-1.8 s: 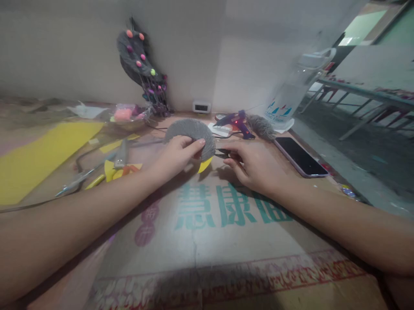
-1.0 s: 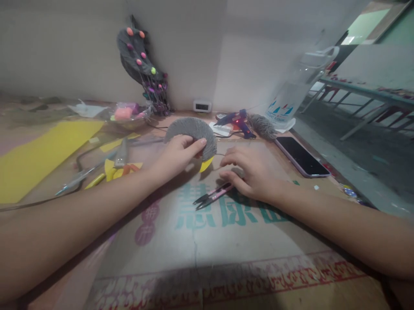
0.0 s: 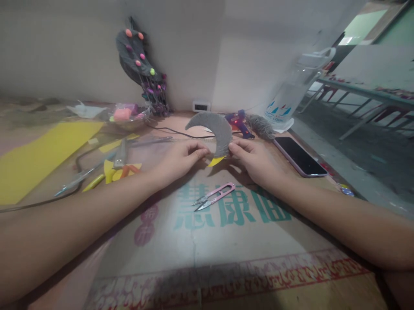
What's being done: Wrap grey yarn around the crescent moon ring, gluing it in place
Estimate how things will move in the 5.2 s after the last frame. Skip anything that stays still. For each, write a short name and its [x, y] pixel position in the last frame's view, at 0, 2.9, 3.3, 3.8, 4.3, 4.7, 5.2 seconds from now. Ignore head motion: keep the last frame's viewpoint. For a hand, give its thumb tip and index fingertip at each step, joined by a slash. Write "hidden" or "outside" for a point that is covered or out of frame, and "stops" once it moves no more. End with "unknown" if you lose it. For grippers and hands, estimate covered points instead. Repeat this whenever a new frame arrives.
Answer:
grey yarn-wrapped crescent moon: [217, 125] [197, 131] [198, 131] [198, 130] [199, 129] [197, 129] [202, 131]
left hand: [209, 150]/[208, 157] [205, 144]/[196, 155] [206, 144]/[198, 156] [207, 144]/[198, 157] [209, 144]/[200, 157] stops

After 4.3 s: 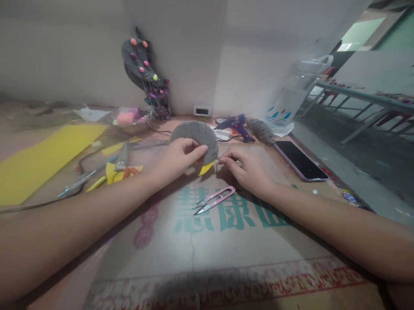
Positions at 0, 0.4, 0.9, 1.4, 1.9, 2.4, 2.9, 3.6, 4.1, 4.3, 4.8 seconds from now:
left hand: [209, 147]/[200, 160] [208, 147]/[200, 160] [211, 150]/[202, 161] [212, 152]/[200, 164] [210, 149]/[199, 161] [211, 152]/[200, 164] [209, 148]/[199, 161] [210, 148]/[199, 162] [212, 153]/[202, 166] [213, 153]/[203, 166] [214, 158]/[205, 167]
right hand: [221, 158]/[221, 166] [219, 161]/[219, 167] [212, 167]/[213, 165] [215, 162]/[219, 171] [219, 157]/[214, 152] [217, 161]/[216, 164] [225, 151]/[219, 149] [217, 157]/[216, 153] [215, 164]/[218, 168] [217, 162]/[219, 168] [217, 159]/[219, 164]

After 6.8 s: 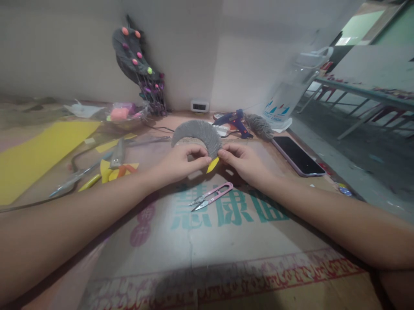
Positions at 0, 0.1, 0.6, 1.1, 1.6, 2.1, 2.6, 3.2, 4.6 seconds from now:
grey yarn-wrapped crescent moon: [203, 132] [203, 131] [203, 130] [202, 133] [203, 131] [204, 131] [202, 134] [192, 131] [193, 132]
pink thread snips: [213, 195] [213, 195] [213, 195] [213, 195] [213, 195] [213, 195] [213, 195] [213, 195] [216, 165]
left hand: [212, 159]/[206, 165] [212, 159]/[206, 165] [214, 156]/[205, 166] [213, 160]/[206, 167] [214, 157]/[206, 167] [213, 159]/[206, 167] [212, 150]/[202, 165] [202, 138]/[196, 153] [203, 142]/[201, 151]
right hand: [216, 150]/[220, 159] [216, 150]/[220, 159] [217, 150]/[220, 158] [216, 150]/[220, 160] [216, 149]/[221, 159] [216, 149]/[222, 160] [215, 151]/[221, 161] [225, 141]/[225, 136] [219, 166]/[218, 166]

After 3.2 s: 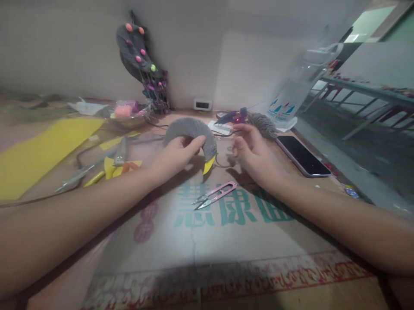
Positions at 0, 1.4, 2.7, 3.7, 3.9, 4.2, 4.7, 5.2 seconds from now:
pink thread snips: [217, 195] [220, 164] [219, 165] [221, 165] [220, 165] [220, 166] [220, 166] [222, 163]
right hand: [229, 139]/[229, 134] [222, 164]/[221, 164] [221, 167]/[220, 168] [222, 167]/[222, 168] [221, 168]/[220, 166] [221, 168]/[218, 166] [221, 168]/[219, 168] [223, 166]/[220, 163]

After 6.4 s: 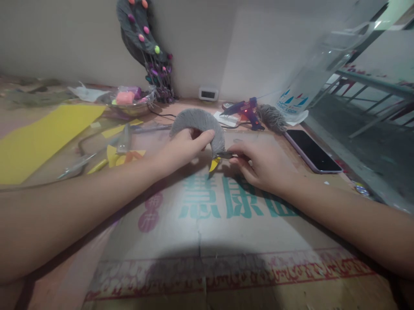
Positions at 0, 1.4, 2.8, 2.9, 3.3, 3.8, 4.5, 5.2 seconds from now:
pink thread snips: [230, 155] [226, 159] [224, 161] [224, 160] [227, 158] [225, 159] [231, 152] [230, 156]

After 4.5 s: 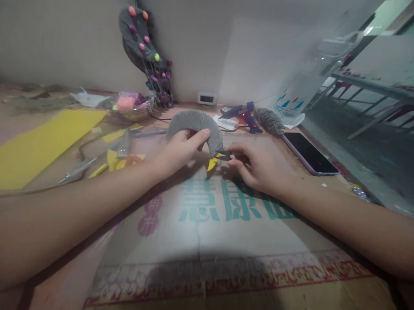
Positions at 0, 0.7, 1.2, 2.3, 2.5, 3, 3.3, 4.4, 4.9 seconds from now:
grey yarn-wrapped crescent moon: [201, 121] [201, 122] [202, 123] [203, 123] [202, 123] [203, 122] [212, 131] [217, 128] [214, 133]
pink thread snips: [230, 156] [228, 160] [227, 160] [226, 160] [229, 161] [237, 157] [245, 148] [246, 142] [244, 146]
left hand: [211, 131]/[201, 148] [212, 131]/[203, 150] [211, 132]/[202, 150] [212, 134]/[203, 151] [211, 132]/[202, 149] [213, 131]/[203, 148] [223, 143]/[213, 158] [224, 160]/[214, 166] [224, 170]/[209, 169]
right hand: [229, 160]/[226, 157] [228, 162]/[224, 159] [227, 161]/[225, 161] [226, 161]/[225, 162] [227, 166]/[224, 161] [226, 161]/[228, 150] [228, 148]/[229, 154] [233, 145]/[236, 151] [231, 146]/[237, 154]

